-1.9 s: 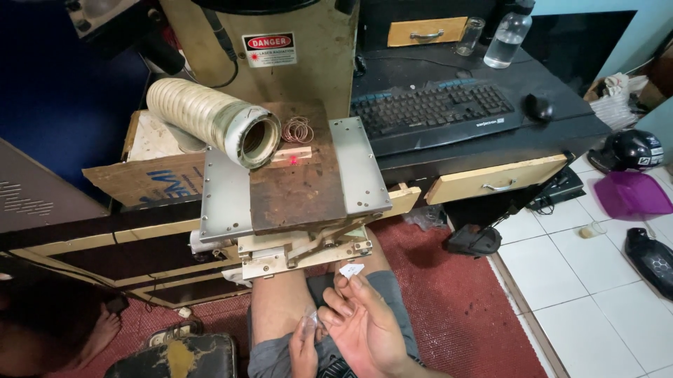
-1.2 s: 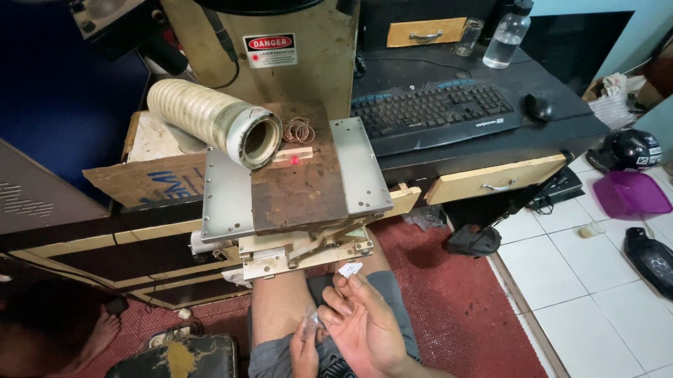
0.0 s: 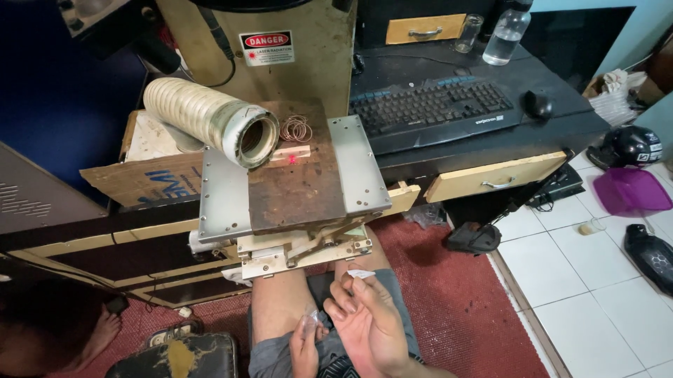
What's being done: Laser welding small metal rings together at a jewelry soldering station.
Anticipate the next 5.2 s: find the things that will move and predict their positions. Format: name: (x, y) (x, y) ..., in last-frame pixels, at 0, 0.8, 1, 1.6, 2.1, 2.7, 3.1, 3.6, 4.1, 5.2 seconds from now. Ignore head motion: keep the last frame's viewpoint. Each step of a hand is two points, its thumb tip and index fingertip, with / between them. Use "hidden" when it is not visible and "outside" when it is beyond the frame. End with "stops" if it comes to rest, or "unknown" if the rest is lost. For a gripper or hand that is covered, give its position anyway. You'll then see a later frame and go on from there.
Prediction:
small white paper slip: (361, 274) (363, 276) (365, 279) (364, 277) (362, 279) (364, 286) (360, 290) (361, 287) (369, 288) (365, 282)
right hand: (355, 283)/(353, 276) (361, 282)/(353, 275) (361, 285)/(359, 280) (364, 286)/(362, 279) (362, 287)/(364, 282) (361, 292)/(361, 291) (358, 294)/(357, 289) (358, 290)/(358, 285) (367, 289)/(367, 288) (369, 285)/(366, 281)

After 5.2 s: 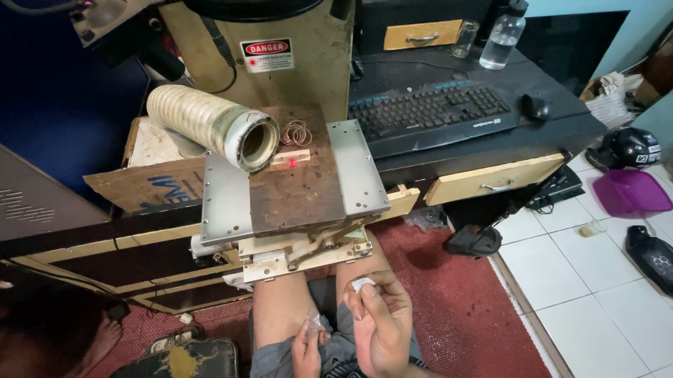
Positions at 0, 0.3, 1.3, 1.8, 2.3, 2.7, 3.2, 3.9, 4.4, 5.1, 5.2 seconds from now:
small white paper slip: (363, 283) (361, 284) (378, 268) (389, 163) (380, 146) (378, 161) (375, 169) stops
clear plastic bag: (313, 325) (314, 326) (314, 326) (313, 327) (315, 326) (313, 330) (326, 319) (327, 323) (342, 302) (337, 300) (337, 301)
bunch of copper-colored rings: hidden hidden hidden hidden hidden hidden hidden hidden (359, 278) (334, 308) (333, 309)
left hand: (314, 324)/(322, 329) (313, 323)/(324, 330) (313, 323)/(322, 332) (313, 326)/(316, 316) (313, 324)/(322, 331) (311, 325)/(322, 330) (339, 318)/(347, 317) (253, 330)/(303, 287) (305, 289)/(336, 271) (310, 286)/(333, 267) (311, 286)/(334, 266)
right hand: (367, 287)/(364, 283) (367, 286)/(363, 281) (383, 271)/(379, 263) (396, 162)/(393, 163) (384, 145)/(384, 145) (390, 157)/(386, 155) (373, 310)/(369, 287) (355, 317)/(356, 296) (363, 303)/(363, 266) (353, 280)/(348, 267) (351, 283)/(348, 270)

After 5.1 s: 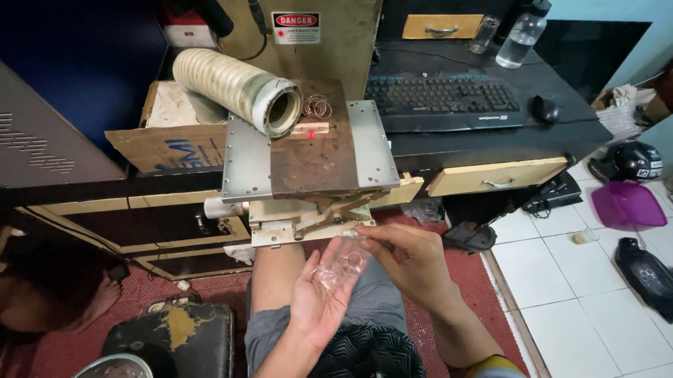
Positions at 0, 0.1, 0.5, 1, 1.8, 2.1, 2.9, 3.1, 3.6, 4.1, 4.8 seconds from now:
clear plastic bag: (342, 265) (342, 265) (342, 269) (339, 270) (348, 268) (355, 247) (351, 261) (340, 256) (335, 260) stops
bunch of copper-colored rings: (317, 107) (317, 107) (317, 107) (317, 107) (317, 107) (317, 107) (317, 107) (317, 107) (316, 108) (321, 99) (322, 88)
bunch of copper-colored rings: (339, 271) (338, 272) (337, 280) (331, 284) (335, 293) (334, 289) (302, 291) (285, 283) (273, 274) (276, 271) (281, 265)
left hand: (316, 252)/(339, 237) (317, 252)/(339, 237) (317, 252)/(336, 246) (322, 254)/(338, 244) (328, 254)/(353, 242) (325, 257)/(343, 251) (337, 279)/(330, 257) (320, 272)/(319, 251) (318, 261)/(319, 248) (319, 257)/(289, 291) (329, 255)/(328, 249)
right hand: (361, 244)/(358, 231) (360, 246)/(357, 234) (352, 263)/(356, 252) (351, 255)/(353, 258) (362, 256)/(357, 254) (391, 233)/(390, 226) (366, 272)/(374, 265) (384, 281)/(373, 254) (320, 112)/(302, 86) (322, 109)/(307, 101) (321, 97)/(309, 87)

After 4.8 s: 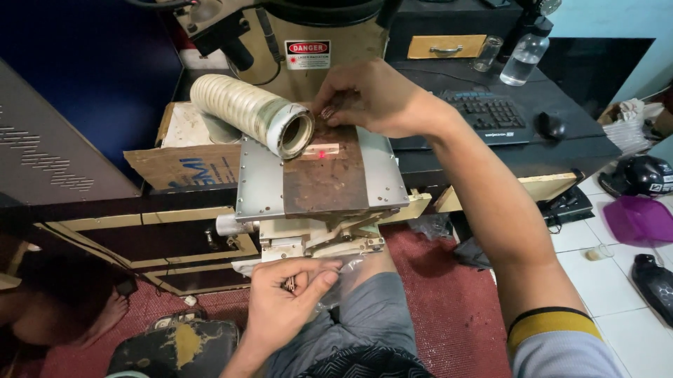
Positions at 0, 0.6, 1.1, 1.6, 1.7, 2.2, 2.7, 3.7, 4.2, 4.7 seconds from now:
clear plastic bag: (341, 277) (336, 256) (349, 263) (351, 272) (349, 272) (343, 274) (341, 275) stops
bunch of copper-colored rings: (329, 110) (350, 158) (365, 246) (363, 253) (360, 257) (344, 263) (339, 261) (347, 275) (349, 278) (347, 283)
bunch of copper-colored rings: (289, 283) (286, 272) (305, 285) (314, 281) (314, 279) (309, 281) (306, 281) (308, 279) (306, 279) (301, 278)
left hand: (336, 273)/(335, 268) (332, 259)/(323, 272) (355, 269)/(350, 251) (355, 271)/(352, 257) (355, 269)/(348, 255) (352, 266)/(342, 251) (347, 269)/(340, 242) (340, 263)/(337, 246) (335, 261)/(338, 244) (324, 257)/(326, 244)
right hand: (329, 120)/(317, 112) (353, 164)/(343, 142) (363, 252)/(352, 246) (360, 269)/(355, 253) (356, 270)/(352, 258) (383, 258)/(346, 281) (353, 260)/(361, 266) (347, 264)/(343, 265) (366, 248)/(339, 270) (350, 257)/(338, 256)

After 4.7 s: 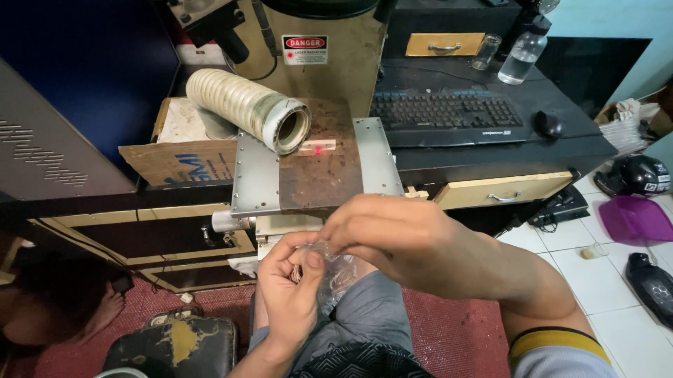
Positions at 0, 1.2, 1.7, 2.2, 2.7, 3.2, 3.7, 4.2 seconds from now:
clear plastic bag: (334, 275) (445, 157) (414, 95) (419, 99) stops
bunch of copper-colored rings: (342, 279) (432, 196) (397, 101) stops
bunch of copper-colored rings: (296, 274) hidden hidden hidden (302, 321) hidden hidden hidden
left hand: (319, 254)/(321, 240) (336, 275)/(348, 275) (307, 290)/(311, 288) (301, 290)/(303, 283) (290, 291)/(297, 293) (292, 289)/(288, 319) (289, 285)/(287, 306) (293, 284)/(293, 306)
right hand: (343, 253)/(331, 252) (480, 109)/(486, 102) (443, 82)/(441, 83) (439, 121)/(441, 114) (435, 131)/(430, 129) (423, 133)/(430, 116) stops

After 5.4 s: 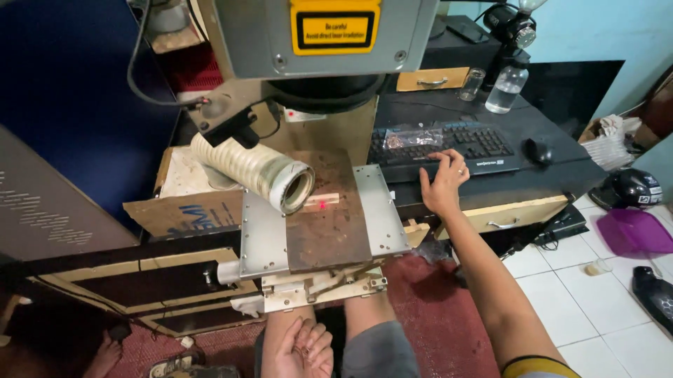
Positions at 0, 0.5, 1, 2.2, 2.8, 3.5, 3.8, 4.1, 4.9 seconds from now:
left hand: (300, 318)/(298, 341) (293, 314)/(291, 334) (314, 311)/(315, 329) (314, 308)/(310, 330) (271, 321)/(276, 319) (316, 228)/(317, 223) (314, 225)/(317, 219) (317, 225)/(323, 221) (322, 234)/(323, 233)
right hand: (423, 168)/(431, 157) (426, 169)/(430, 159) (418, 306)/(420, 299) (327, 354)/(315, 352) (338, 230)/(344, 226) (338, 223)/(336, 220) (337, 224)/(330, 217) (328, 232)/(325, 223) (342, 240)/(332, 233)

